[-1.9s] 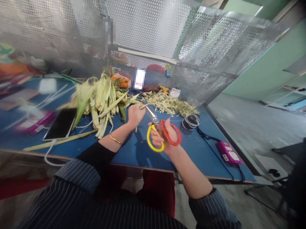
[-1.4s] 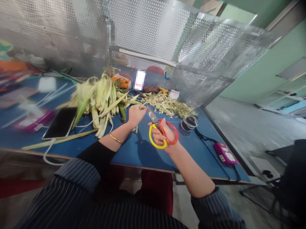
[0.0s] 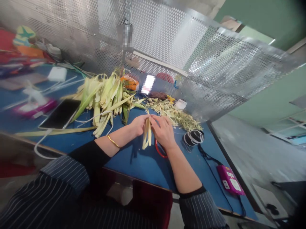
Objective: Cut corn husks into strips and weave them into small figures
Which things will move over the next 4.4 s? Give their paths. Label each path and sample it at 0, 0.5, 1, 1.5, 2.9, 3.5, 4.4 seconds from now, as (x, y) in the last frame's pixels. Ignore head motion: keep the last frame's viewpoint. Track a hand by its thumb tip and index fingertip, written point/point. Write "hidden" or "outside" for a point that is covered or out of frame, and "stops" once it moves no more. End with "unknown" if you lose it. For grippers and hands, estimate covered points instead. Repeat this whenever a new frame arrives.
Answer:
bunch of thin corn husk strips: (147, 130) (178, 114) (165, 116) (163, 115) (164, 120) (162, 122) (152, 122)
left hand: (152, 116)/(155, 117) (156, 121)/(159, 121) (161, 128)/(164, 132) (159, 123)/(161, 128) (161, 130)/(162, 131) (155, 120)/(159, 121) (158, 129)/(160, 128)
right hand: (155, 125)/(150, 119) (173, 116)/(169, 118) (163, 118)/(161, 121) (165, 118)/(164, 122) (164, 118)/(161, 120) (167, 121)/(164, 122) (156, 123)/(156, 119)

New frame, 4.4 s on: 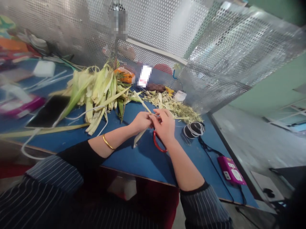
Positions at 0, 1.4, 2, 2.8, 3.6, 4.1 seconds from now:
bunch of thin corn husk strips: (149, 116) (152, 111) (153, 115) (153, 123) (153, 117) (152, 118)
left hand: (155, 123)/(158, 122) (156, 114)/(157, 110) (155, 121)/(159, 120) (151, 124)/(156, 125) (155, 117)/(156, 115) (152, 115)/(157, 119)
right hand: (153, 117)/(153, 113) (159, 114)/(158, 121) (156, 115)/(158, 113) (154, 117)/(156, 123) (161, 112)/(161, 114) (161, 112)/(160, 114)

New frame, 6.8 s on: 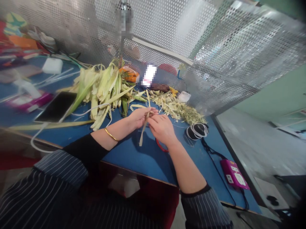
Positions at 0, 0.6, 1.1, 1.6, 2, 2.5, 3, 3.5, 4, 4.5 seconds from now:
bunch of thin corn husk strips: (147, 115) (153, 119) (148, 114) (148, 115) (158, 114) (157, 114) (152, 114) (155, 118) (152, 116) (158, 117)
left hand: (152, 109)/(156, 109) (159, 132)/(163, 132) (152, 111)/(156, 111) (153, 110)/(156, 111) (156, 113)/(159, 114) (157, 113)/(160, 116) (154, 110)/(157, 111) (158, 114)/(157, 119) (154, 111)/(156, 114) (161, 120)/(160, 124)
right hand: (150, 122)/(147, 120) (155, 118)/(156, 120) (152, 122)/(150, 123) (149, 124)/(144, 122) (162, 114)/(160, 117) (160, 115)/(160, 119) (158, 115)/(158, 119) (156, 122)/(156, 118) (156, 119)/(152, 118) (161, 116)/(158, 117)

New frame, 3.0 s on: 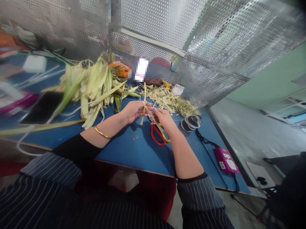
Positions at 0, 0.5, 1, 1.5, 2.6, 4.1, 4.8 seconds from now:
bunch of thin corn husk strips: (145, 109) (148, 113) (145, 111) (151, 111) stops
left hand: (147, 105)/(150, 106) (151, 108)/(150, 114) (147, 106)/(150, 108) (154, 114)/(154, 118) (155, 113)/(156, 111) (151, 108)/(151, 107) (152, 109)/(152, 108)
right hand: (151, 110)/(152, 114) (150, 116)/(149, 113) (149, 114)/(146, 113) (154, 110)/(152, 111) (155, 108)/(158, 113) (159, 113)/(158, 119) (160, 117)/(160, 120)

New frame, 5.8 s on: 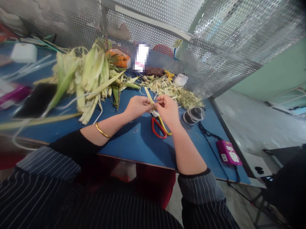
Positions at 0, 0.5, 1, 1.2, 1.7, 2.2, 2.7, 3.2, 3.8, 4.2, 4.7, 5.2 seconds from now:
bunch of thin corn husk strips: (152, 105) (156, 113) (156, 112) (155, 111) (152, 106) (154, 107) (148, 96) (146, 98) stops
left hand: (153, 107)/(153, 107) (152, 117)/(156, 117) (157, 117)/(157, 118) (157, 117)/(155, 118) (156, 106)/(155, 108) (156, 108)/(156, 109) (150, 98)/(151, 98) (148, 100)/(150, 99) (148, 95)/(149, 98) (150, 97)/(147, 101) (146, 95)/(150, 99) (146, 96)/(150, 99)
right hand: (156, 104)/(155, 101) (157, 101)/(160, 106) (160, 94)/(159, 99) (156, 97)/(155, 99) (170, 92)/(169, 98) (169, 92)/(166, 98) (146, 105)/(149, 110) (145, 111)/(147, 115) (150, 102)/(150, 109) (149, 105)/(150, 113) (149, 107)/(150, 114) (149, 108)/(150, 115)

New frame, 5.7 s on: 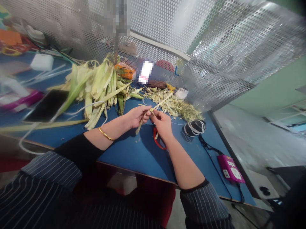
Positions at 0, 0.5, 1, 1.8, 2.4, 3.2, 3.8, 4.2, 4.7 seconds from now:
bunch of thin corn husk strips: (152, 111) (153, 112) (156, 114) (154, 116) (156, 116) (152, 108) (152, 108) (152, 107) (157, 115)
left hand: (152, 106)/(151, 111) (154, 108)/(157, 112) (158, 112)/(158, 119) (161, 124)/(155, 129) (160, 115)/(160, 120) (154, 109)/(156, 108) (155, 109)/(153, 111) (153, 103)/(155, 109) (159, 117)/(157, 121)
right hand: (151, 115)/(152, 119) (154, 116)/(155, 121) (160, 110)/(159, 114) (154, 115)/(155, 118) (168, 107)/(166, 109) (150, 117)/(152, 124) (154, 114)/(154, 120) (161, 108)/(157, 115) (160, 110)/(160, 116)

